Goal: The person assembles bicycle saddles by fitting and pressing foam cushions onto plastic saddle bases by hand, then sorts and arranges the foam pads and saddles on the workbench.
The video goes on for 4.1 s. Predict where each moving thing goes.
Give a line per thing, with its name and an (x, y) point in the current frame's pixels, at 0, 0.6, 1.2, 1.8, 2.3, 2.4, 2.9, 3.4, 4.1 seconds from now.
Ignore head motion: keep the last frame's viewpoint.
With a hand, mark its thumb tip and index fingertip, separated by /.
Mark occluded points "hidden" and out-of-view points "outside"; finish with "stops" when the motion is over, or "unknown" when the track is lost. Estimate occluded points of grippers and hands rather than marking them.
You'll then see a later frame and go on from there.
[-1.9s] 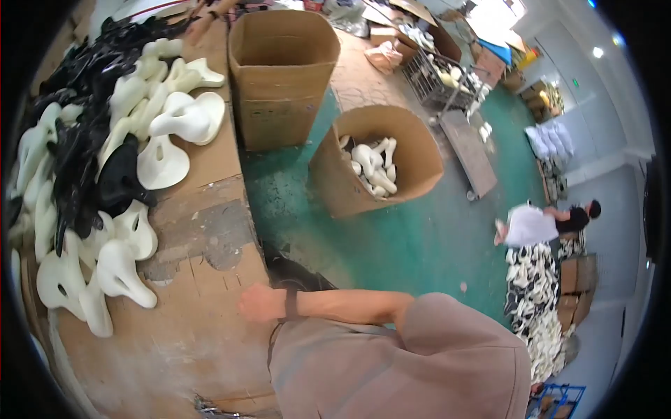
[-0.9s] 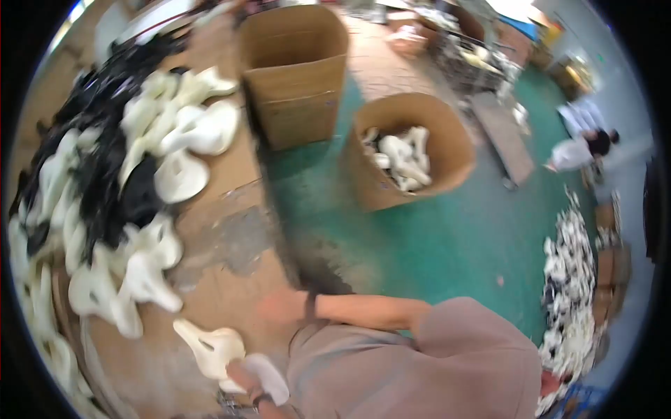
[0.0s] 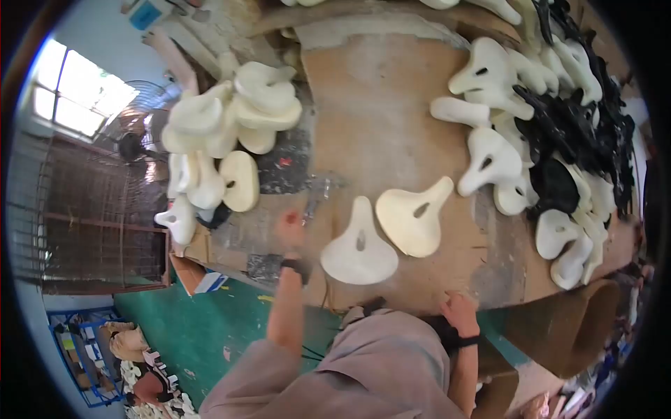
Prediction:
cream foam saddle pad: (414, 217) (413, 217) (426, 224) (445, 250) (458, 259) (458, 259) (461, 258) stops
left hand: (298, 217)/(295, 211) (369, 215)/(369, 205) (410, 254)/(403, 200) (438, 295)/(428, 241) (448, 305)/(446, 250) stops
right hand: (441, 303)/(447, 293) (431, 241)/(438, 234) (445, 267)/(436, 272) (457, 295)/(453, 297) (464, 289)/(459, 290) (465, 289)/(460, 290) (465, 286)/(460, 290) (464, 289)/(459, 296) (466, 285)/(460, 297)

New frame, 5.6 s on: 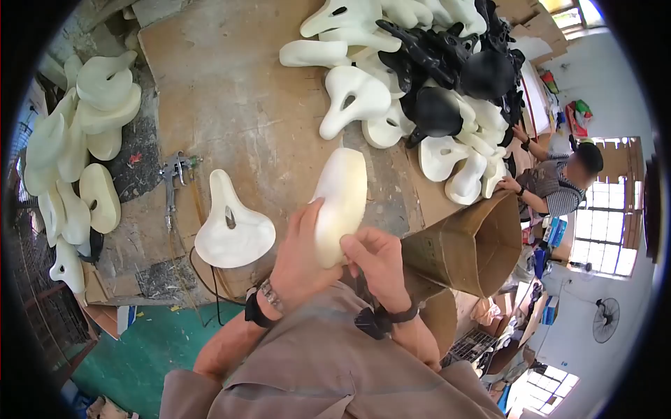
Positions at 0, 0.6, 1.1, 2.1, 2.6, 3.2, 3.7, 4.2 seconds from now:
cream foam saddle pad: (340, 205) (338, 193) (335, 203) (315, 206) (305, 204) (301, 211) (297, 202) (326, 201)
left hand: (340, 257)/(318, 200) (340, 250)/(318, 193) (337, 253)/(317, 202) (327, 257)/(300, 212) (274, 276)/(268, 218) (252, 215)/(254, 203) (249, 213)/(248, 196) (280, 203)/(262, 148)
right hand: (345, 239)/(345, 248) (343, 232)/(341, 242) (340, 228)/(334, 236) (317, 236)/(314, 243) (375, 213)/(404, 190) (370, 223)/(375, 209) (370, 205)/(378, 196) (370, 188)/(375, 180)

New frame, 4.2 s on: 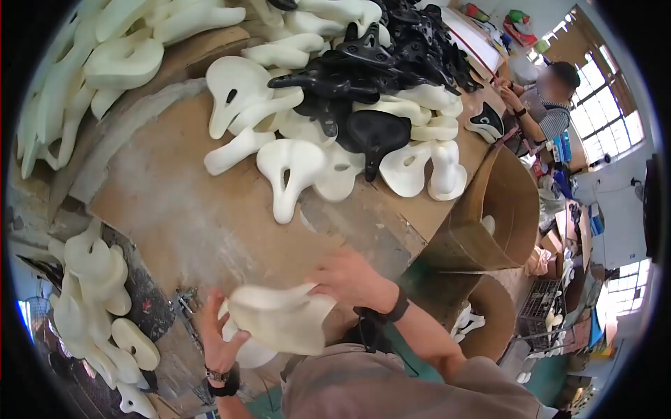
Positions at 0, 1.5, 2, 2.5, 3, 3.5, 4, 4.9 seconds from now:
cream foam saddle pad: (281, 316) (234, 300) (231, 326) (238, 325) (227, 315) (227, 305) (262, 311) (314, 362)
black plastic saddle base: (376, 135) (268, 331) (259, 355) (260, 350) (252, 344) (252, 334) (230, 340) (275, 380)
left hand: (247, 332)/(215, 292) (237, 358)/(220, 326) (248, 372)/(229, 340) (255, 368)/(234, 336) (230, 353)/(226, 331) (227, 346)/(224, 325) (227, 350)/(223, 333) (269, 361)/(255, 336)
right hand: (315, 286)/(317, 277) (307, 309)/(315, 300) (296, 336)/(301, 327) (296, 326)/(300, 317) (293, 320)/(295, 292) (296, 318)/(294, 304) (282, 340)/(285, 322) (354, 288)/(289, 310)

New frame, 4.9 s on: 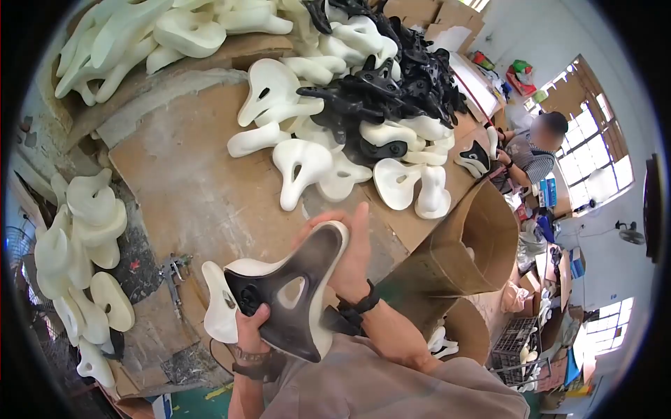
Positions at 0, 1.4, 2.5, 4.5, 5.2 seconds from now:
cream foam saddle pad: (319, 296) (301, 306) (333, 288) hidden hidden
white foam saddle pad: (220, 306) (220, 306) (220, 306) (223, 266) (223, 264)
black plastic saddle base: (285, 300) (274, 305) (315, 316) hidden hidden
black plastic saddle base: (338, 123) (338, 123) (338, 123) (348, 114) (341, 192)
left hand: (269, 306)/(257, 284) (258, 302)/(253, 286) (304, 306)/(297, 275) (206, 308)/(187, 289) (195, 299)/(192, 290)
right hand: (369, 207)/(315, 225) (322, 262)/(294, 223) (346, 317)/(361, 301) (339, 140)/(355, 134) (369, 194)/(373, 193)

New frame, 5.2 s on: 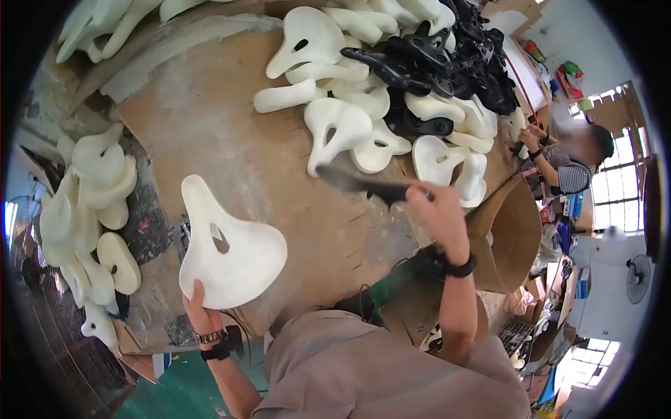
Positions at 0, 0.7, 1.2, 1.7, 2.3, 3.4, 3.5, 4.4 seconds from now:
white foam saddle pad: (229, 249) (222, 256) (246, 249) (258, 242) (261, 232) (319, 285) (336, 296) (313, 316)
black plastic saddle base: (377, 189) (356, 249) (267, 307) (263, 290) (275, 279) (278, 298) (302, 311) (303, 291)
left hand: (197, 282)/(195, 269) (186, 292)/(192, 274) (221, 299)/(221, 267) (248, 307)/(238, 260) (249, 283)/(244, 258) (257, 281)/(257, 266) (271, 286)/(270, 267) (281, 284)/(286, 280)
right hand: (410, 191)/(413, 187) (390, 242)/(393, 232) (350, 275)/(352, 263) (333, 264)/(334, 247) (336, 256)/(344, 239) (395, 265)/(341, 198) (435, 243)/(350, 205) (345, 285)/(338, 268)

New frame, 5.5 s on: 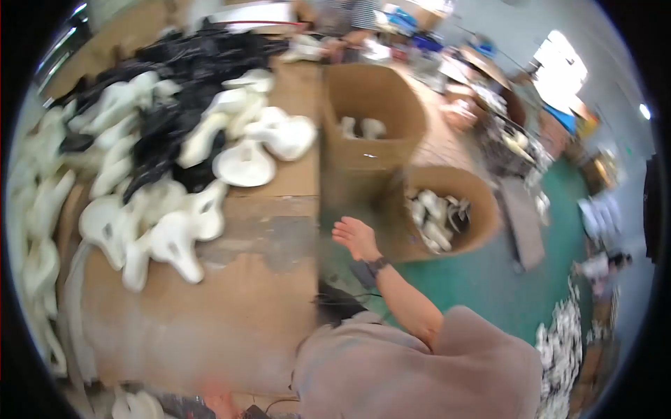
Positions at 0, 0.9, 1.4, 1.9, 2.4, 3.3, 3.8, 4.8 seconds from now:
black plastic saddle base: (153, 168) (153, 168) (159, 157) (199, 228) (199, 261) (220, 303) (211, 339) (189, 363)
white foam saddle pad: hidden hidden hidden hidden outside (234, 402) (207, 412) (174, 369)
white foam saddle pad: hidden hidden hidden hidden outside (223, 388) stops
left hand: (208, 386)/(202, 376) (213, 406)/(210, 406) outside outside outside (252, 409)/(257, 409) outside (226, 396)/(200, 381)
right hand: (350, 221)/(343, 220) (165, 180)/(151, 167) (166, 143)/(164, 133) (219, 219)/(223, 203) (219, 252)/(216, 235) (234, 287)/(234, 278) (214, 309)/(221, 307) (181, 335)/(172, 325)

